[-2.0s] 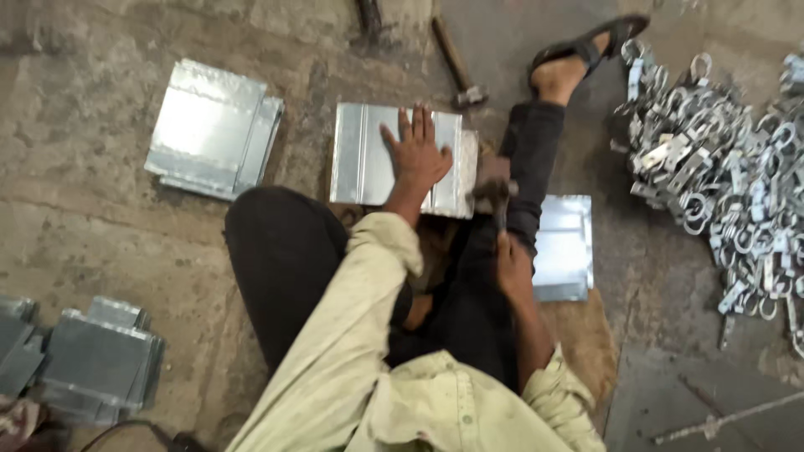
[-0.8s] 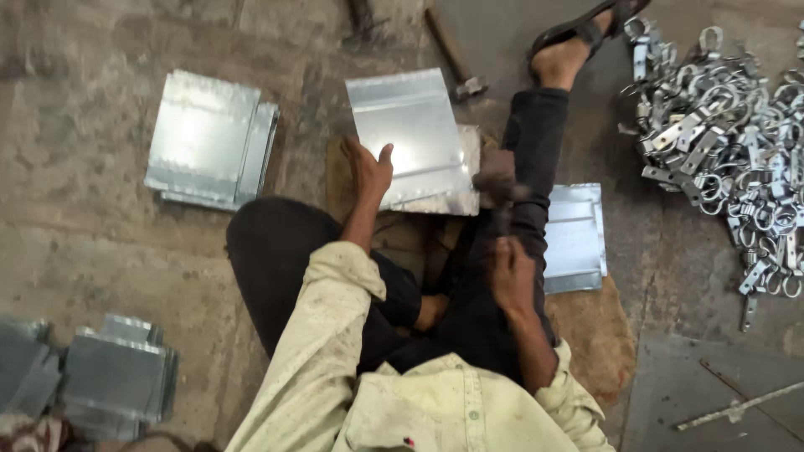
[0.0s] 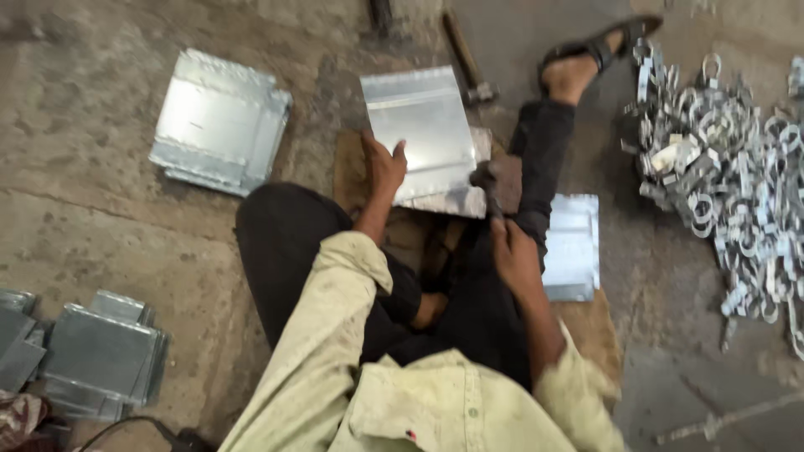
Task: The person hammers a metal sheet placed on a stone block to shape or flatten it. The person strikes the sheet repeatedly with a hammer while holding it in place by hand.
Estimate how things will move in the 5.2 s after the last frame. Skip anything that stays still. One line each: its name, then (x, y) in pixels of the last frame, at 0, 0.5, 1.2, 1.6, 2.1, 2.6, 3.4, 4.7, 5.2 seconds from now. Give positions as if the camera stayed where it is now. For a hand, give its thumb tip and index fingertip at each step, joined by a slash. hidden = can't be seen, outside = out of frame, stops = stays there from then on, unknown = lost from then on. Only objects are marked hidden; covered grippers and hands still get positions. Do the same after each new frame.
shiny creased metal sheet: (418, 132) (425, 130) (424, 128) (424, 128) (426, 135) (424, 130) (524, 184) (417, 138) (423, 137)
ball-peen hammer with dark handle: (494, 207) (480, 210) (477, 203) (478, 198) (456, 211) (473, 219) (510, 223) (504, 223) (476, 230)
left hand: (404, 135)/(365, 120) (409, 136)/(371, 125) (410, 133)/(375, 124) (410, 136)/(378, 126) (410, 129)/(371, 121) (403, 137)/(376, 131) (614, 405)/(646, 387) (375, 130)/(347, 119) (400, 131)/(351, 118)
right hand: (497, 220)/(496, 229) (482, 222)/(480, 227) (482, 220)/(480, 232) (471, 221)/(471, 231) (457, 224)/(456, 233) (478, 236)/(474, 253) (513, 236)/(502, 253) (500, 248)/(489, 244) (471, 260)/(472, 263)

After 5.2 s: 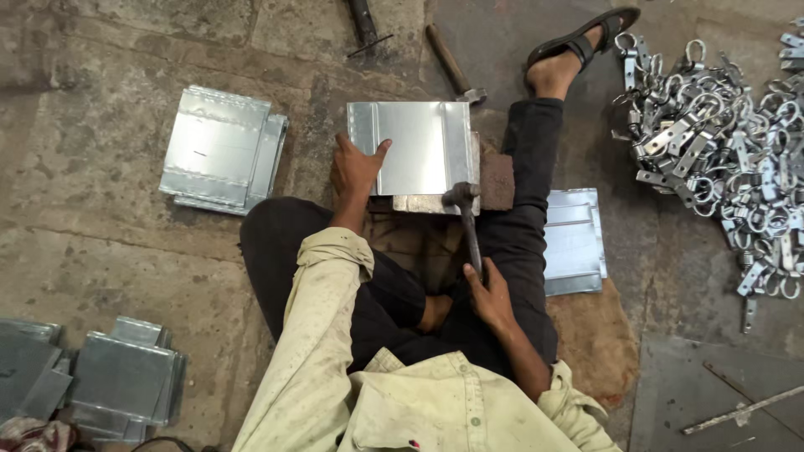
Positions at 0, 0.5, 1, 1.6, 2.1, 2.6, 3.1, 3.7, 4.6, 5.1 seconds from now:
ball-peen hammer with dark handle: (470, 235) (719, 377) (676, 245) (544, 197) (468, 219) (613, 282) (727, 281) (688, 245) (525, 192) (729, 274)
right hand: (466, 266)/(468, 268) (592, 285)/(575, 271) (635, 270)/(600, 262) (517, 269)/(527, 250) (480, 255)/(477, 268) (554, 258)/(534, 242) (656, 299)/(615, 260) (623, 256)/(589, 257) (521, 242)/(511, 241) (625, 257)/(590, 230)

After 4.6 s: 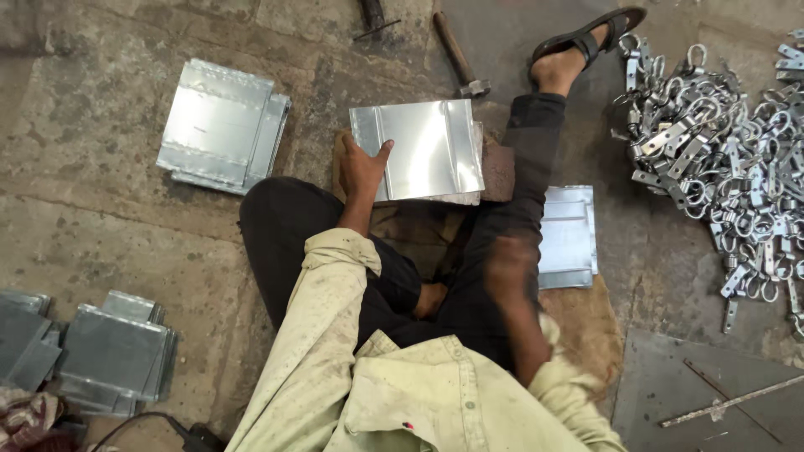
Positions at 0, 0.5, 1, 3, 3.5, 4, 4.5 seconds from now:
shiny creased metal sheet: (416, 149) (417, 149) (415, 157) (417, 166) stops
ball-peen hammer with dark handle: (525, 188) (723, 272) (670, 192) (716, 196) (503, 175) (509, 176) (719, 233)
left hand: (392, 146)/(352, 139) (392, 144)/(347, 134) (391, 150)/(348, 142) (390, 162)/(347, 153) (392, 160)/(347, 147) (393, 164)/(348, 154) (393, 164)/(352, 157)
right hand: (520, 237)/(509, 236) (624, 253)/(590, 227) (627, 235)/(593, 234) (650, 234)/(620, 219) (510, 218)/(502, 228) (491, 217)/(490, 222) (656, 248)/(631, 211)

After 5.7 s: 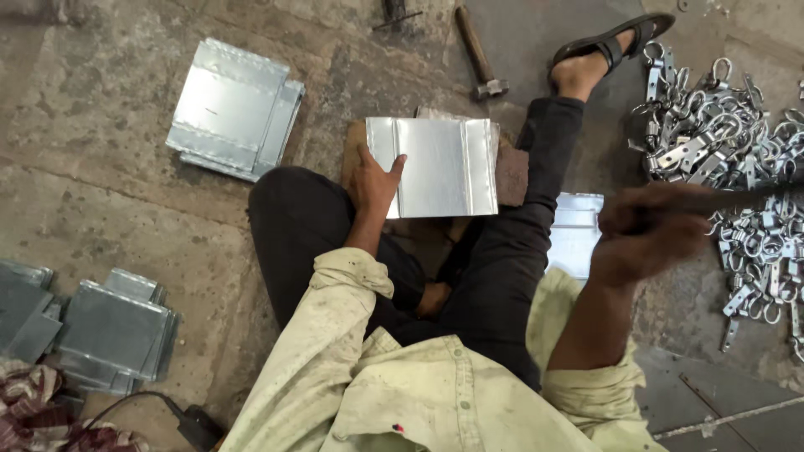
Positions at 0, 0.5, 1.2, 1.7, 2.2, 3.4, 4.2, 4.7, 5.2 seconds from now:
shiny creased metal sheet: (432, 167) (434, 165) (433, 164) (431, 165) (438, 162) (438, 131) (461, 152) (437, 158) (427, 130)
ball-peen hammer with dark handle: (729, 201) (554, 129) (559, 107) (486, 149) (512, 152) (541, 196) (541, 201) (519, 190) (518, 209)
left hand: (405, 159)/(361, 144) (406, 155)/(362, 140) (408, 154)/(363, 139) (409, 155)/(364, 139) (409, 150)/(366, 135) (392, 113)/(382, 112) (416, 133)/(398, 112) (402, 145)/(387, 134) (392, 122)/(363, 107)
right hand: (679, 219)/(652, 198) (543, 201)/(533, 214) (558, 174)/(542, 189) (518, 184)/(506, 194) (504, 192)/(498, 206) (513, 220)/(517, 232) (520, 223)/(522, 238) (512, 222)/(509, 222) (507, 244)/(498, 261)

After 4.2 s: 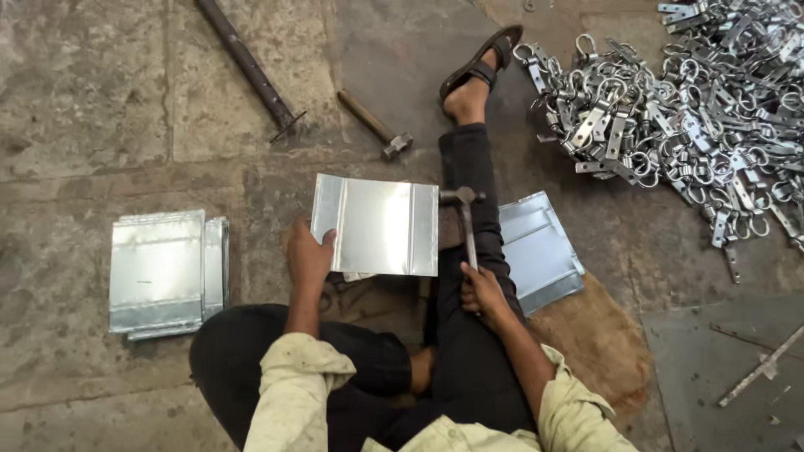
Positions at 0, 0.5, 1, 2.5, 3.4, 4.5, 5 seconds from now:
shiny creased metal sheet: (376, 226) (363, 235) (344, 216) stops
ball-peen hammer with dark handle: (469, 235) (443, 235) (446, 255) (605, 219) (471, 192) (599, 250) (424, 255)
left hand: (328, 227)/(305, 216) (325, 238)/(310, 234) (309, 223)/(279, 221) (320, 225)/(278, 220) stops
right hand: (460, 263)/(468, 275) (449, 267)/(448, 266) (450, 291)/(451, 308) (564, 262)/(537, 275) (482, 242)/(480, 267) (603, 263)/(566, 283) (443, 281)/(445, 295)

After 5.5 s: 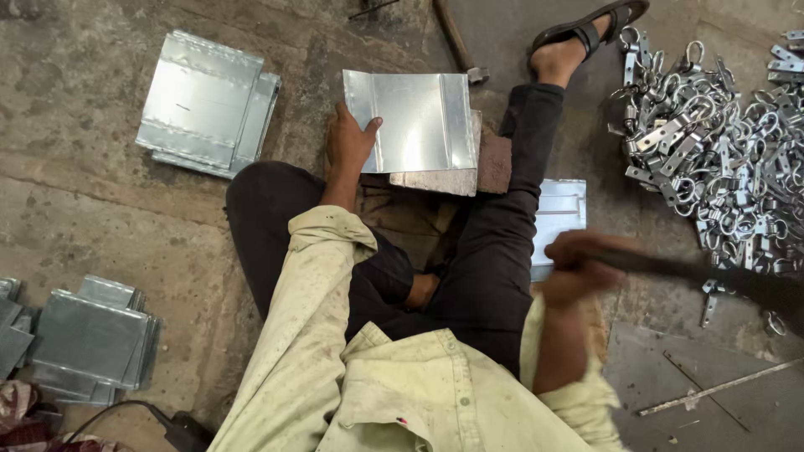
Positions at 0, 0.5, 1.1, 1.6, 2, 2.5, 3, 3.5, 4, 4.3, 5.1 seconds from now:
shiny creased metal sheet: (410, 122) (408, 136) (409, 140) (406, 141) (410, 143) (408, 145) (407, 151) stops
ball-peen hammer with dark handle: (685, 271) (702, 260) (561, 170) (475, 203) (730, 327) (546, 165) (487, 194) (695, 303) (666, 208) (582, 216) (469, 180)
left hand: (380, 120)/(344, 105) (378, 134)/(344, 121) (379, 133)/(342, 116) (379, 137)/(337, 115) (379, 140)/(339, 117) (377, 144)/(339, 125) (377, 147)/(339, 124) (377, 149)/(339, 122) (380, 148)/(341, 122) (378, 150)/(341, 126) (381, 145)/(337, 120)
right hand: (603, 261)/(585, 228) (689, 290)/(640, 249) (538, 245)/(541, 258) (486, 235)/(477, 247) (720, 347)/(678, 287) (544, 238)/(524, 259) (489, 229)/(479, 247) (627, 270)/(600, 245) (639, 230)/(605, 230) (548, 223)/(533, 215) (483, 213)/(480, 217)

